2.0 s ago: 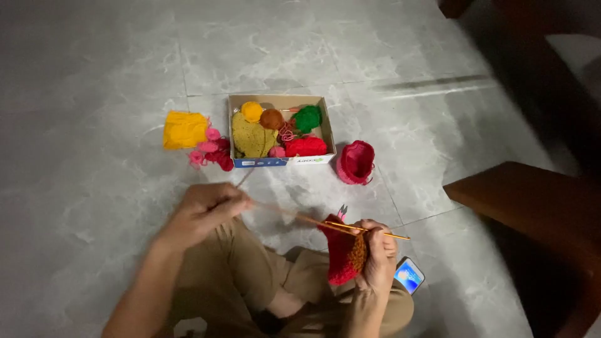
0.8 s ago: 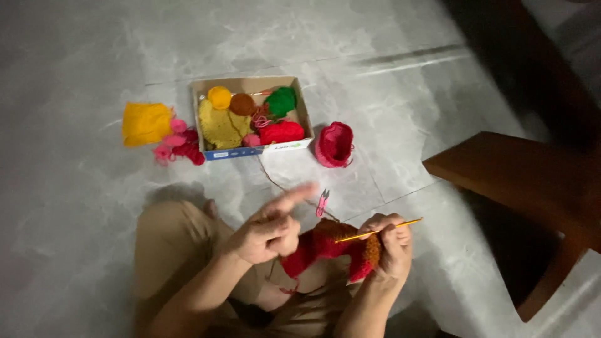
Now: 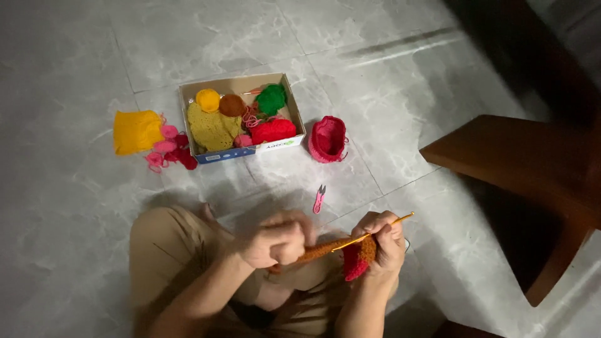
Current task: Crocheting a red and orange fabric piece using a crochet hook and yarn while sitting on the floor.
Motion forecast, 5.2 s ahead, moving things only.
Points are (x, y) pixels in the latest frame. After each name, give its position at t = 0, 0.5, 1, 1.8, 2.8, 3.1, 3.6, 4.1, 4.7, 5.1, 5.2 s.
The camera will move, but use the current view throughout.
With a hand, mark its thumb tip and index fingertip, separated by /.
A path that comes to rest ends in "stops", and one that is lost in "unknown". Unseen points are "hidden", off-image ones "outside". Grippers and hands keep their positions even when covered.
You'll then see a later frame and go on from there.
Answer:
red and orange crochet piece: (353, 255) (339, 251) (328, 261) (346, 255) (327, 269) (324, 266) (307, 260) (326, 259) (328, 263) (314, 275) (313, 273)
gold crochet hook: (374, 232) (359, 230) (349, 232) (390, 239) (369, 238) (375, 242) (347, 278) (385, 257) (362, 251) (357, 260) (364, 260)
orange-brown yarn strand: (296, 204) (296, 223) (292, 187) (307, 183) (311, 204) (311, 203) (310, 199) (308, 203) (313, 205) stops
left hand: (298, 229)/(306, 240) (251, 222)/(243, 232) (300, 211)/(328, 174) (347, 245)/(314, 161) (319, 261)/(332, 200) (315, 255)/(334, 198) (330, 255)/(329, 188) (322, 243)/(332, 207) (336, 247)/(331, 192) (326, 260)/(340, 211) (326, 256)/(338, 215)
right hand: (386, 231)/(378, 231) (372, 228)/(368, 223) (360, 228)/(348, 230) (374, 234)/(374, 231) (374, 237)/(363, 236) (372, 239)/(366, 241) (335, 256)/(340, 247) (375, 252)/(375, 251) (346, 242)/(346, 236) (350, 260)/(346, 250) (360, 261)/(354, 249)

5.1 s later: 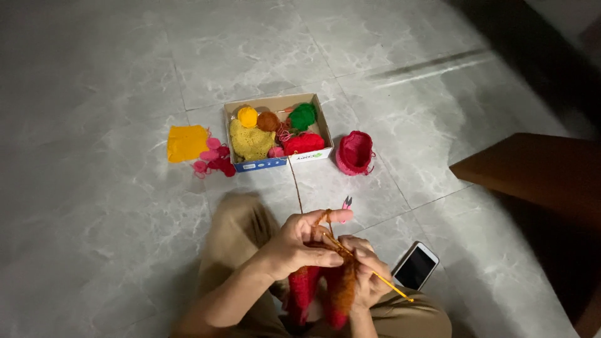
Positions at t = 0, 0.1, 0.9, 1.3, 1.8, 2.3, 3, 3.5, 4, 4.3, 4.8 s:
red and orange crochet piece: (324, 280) (323, 277) (344, 273) (354, 288) (349, 286) (328, 271) (308, 276) (332, 271) (333, 261) stops
gold crochet hook: (368, 268) (376, 268) (384, 248) (389, 263) (390, 271) (360, 273) (392, 278) (369, 262) (380, 267) (378, 247) (372, 260)
orange-brown yarn strand: (326, 215) (325, 214) (311, 206) (304, 212) (314, 199) (311, 197) (320, 199) (308, 197) (324, 208) (323, 212) (320, 214)
left hand: (334, 263)/(350, 218) (334, 260)/(348, 222) (339, 253)/(345, 246) (304, 239)/(301, 263) (356, 259)/(319, 178) (342, 254)/(314, 177) (317, 260)/(344, 196) (338, 246)/(320, 181) (344, 266)/(342, 199) (330, 261)/(342, 211) (328, 252)/(339, 214)
right hand: (362, 267)/(358, 257) (371, 269)/(366, 257) (388, 243)/(382, 246) (405, 258)/(390, 260) (380, 264)/(375, 256) (349, 259)/(352, 250) (387, 278)/(383, 269) (357, 257)/(355, 248) (373, 259)/(373, 255) (385, 245)/(376, 243) (379, 259)/(377, 261)

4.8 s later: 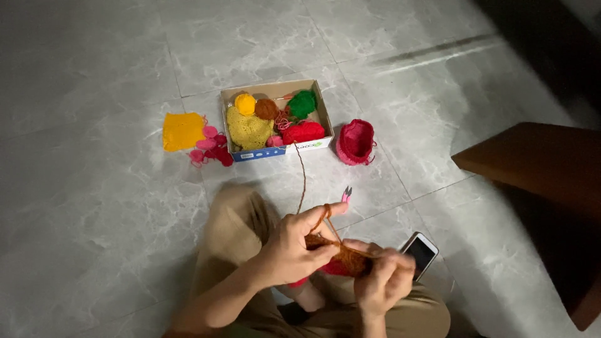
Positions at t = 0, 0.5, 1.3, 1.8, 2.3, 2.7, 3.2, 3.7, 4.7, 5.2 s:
red and orange crochet piece: (340, 261) (315, 277) (333, 254) (331, 262) (342, 263) (320, 273) (326, 267) (340, 256) (321, 247) (336, 263)
gold crochet hook: (377, 257) (378, 287) (367, 262) (402, 277) (389, 265) (370, 268) (398, 257) (377, 269) (354, 264) (401, 272)
left hand: (333, 249)/(345, 210) (342, 260)/(355, 211) (349, 251)/(346, 196) (334, 249)/(350, 225) (354, 256)/(357, 204) (350, 254)/(353, 202) (330, 254)/(325, 240) (345, 263)/(349, 198) (334, 245)/(342, 198) (333, 250)/(345, 213)
right hand: (385, 256)/(382, 258) (366, 276)/(366, 266) (356, 252)/(359, 243) (393, 268)/(388, 261) (382, 261)/(376, 251) (360, 260)/(359, 246) (403, 256)/(389, 252) (372, 260)/(372, 251) (345, 258)/(350, 249) (398, 268)/(389, 263)

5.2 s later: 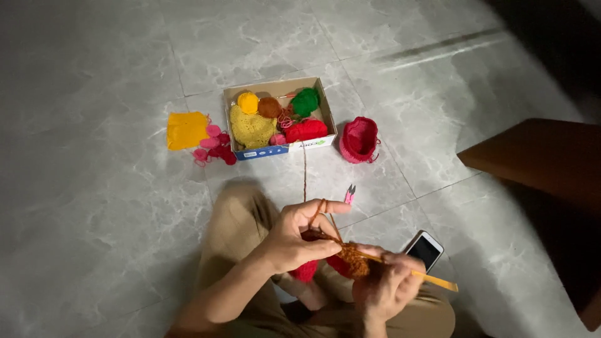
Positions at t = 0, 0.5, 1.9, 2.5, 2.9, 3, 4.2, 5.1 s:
red and orange crochet piece: (338, 261) (331, 262) (320, 271) (321, 271) (342, 250) (342, 253) (338, 266) (333, 261)
gold crochet hook: (404, 269) (366, 258) (377, 258) (396, 254) (374, 268) (378, 271) (393, 249) (399, 286)
left hand: (334, 248)/(347, 211) (348, 245)/(340, 188) (345, 258)/(356, 203) (340, 253)/(355, 218) (346, 255)/(350, 198) (343, 256)/(347, 198) (335, 251)/(348, 216) (333, 247)/(339, 229)
right hand: (401, 266)/(392, 260) (355, 244)/(361, 237) (375, 262)/(370, 251) (398, 250)/(390, 248) (369, 258)/(371, 245) (371, 268)/(372, 252) (395, 246)/(387, 247) (393, 285)/(388, 272)

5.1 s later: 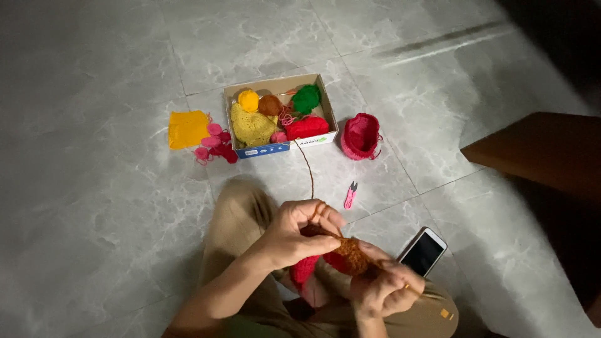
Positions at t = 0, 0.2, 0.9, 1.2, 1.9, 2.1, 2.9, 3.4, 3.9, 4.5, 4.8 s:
red and orange crochet piece: (334, 257) (341, 257) (328, 270) (330, 266) (314, 271) (313, 265) (330, 263) (335, 265) (335, 253) (337, 254) (337, 259)
gold crochet hook: (402, 283) (397, 264) (388, 271) (393, 250) (368, 259) (392, 275) (379, 258) (397, 248) (369, 262) (406, 263) (377, 256)
orange-brown yarn strand: (319, 208) (322, 200) (314, 194) (312, 193) (316, 197) (317, 195) (318, 203) (318, 203) (316, 201) (317, 202) (322, 207)
left hand: (335, 243)/(340, 225) (343, 249)/(348, 202) (342, 253)/(331, 171) (335, 246)/(335, 176) (338, 254)/(337, 182) (332, 254)/(344, 186) (346, 256)/(343, 190) (335, 253)/(346, 197) (332, 239)/(337, 190) (334, 245)/(347, 205) (348, 248)/(352, 203)
right hand: (396, 281)/(391, 268) (396, 265)/(388, 253) (381, 268)/(379, 260) (405, 248)/(393, 246) (363, 259)/(358, 250) (385, 276)/(380, 263) (377, 259)/(378, 255) (403, 246)/(393, 244) (325, 260)/(358, 267) (404, 261)/(397, 257) (373, 255)/(369, 244)

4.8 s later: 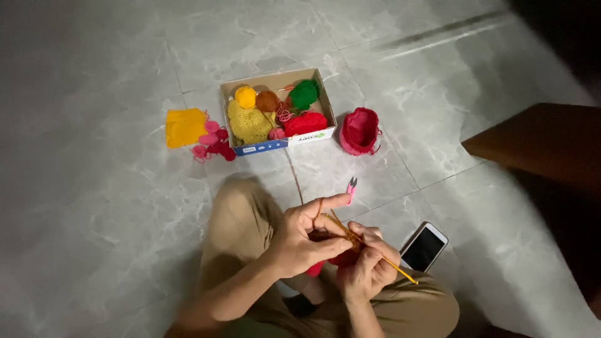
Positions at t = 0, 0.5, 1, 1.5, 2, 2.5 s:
red and orange crochet piece: (336, 256) (322, 265) (335, 254) (321, 268) (317, 268) (326, 263)
gold crochet hook: (377, 253) (363, 250) (396, 246) (372, 264) (402, 256) (376, 236)
left hand: (347, 246)/(351, 200) (347, 251)/(335, 177) (340, 241)/(343, 191) (343, 255)/(340, 184) (322, 258)/(347, 197) (353, 250)/(347, 185)
right hand: (372, 252)/(368, 241) (358, 250)/(359, 240) (402, 244)/(397, 241) (362, 257)/(361, 246) (407, 257)/(394, 251) (385, 234)/(371, 230)

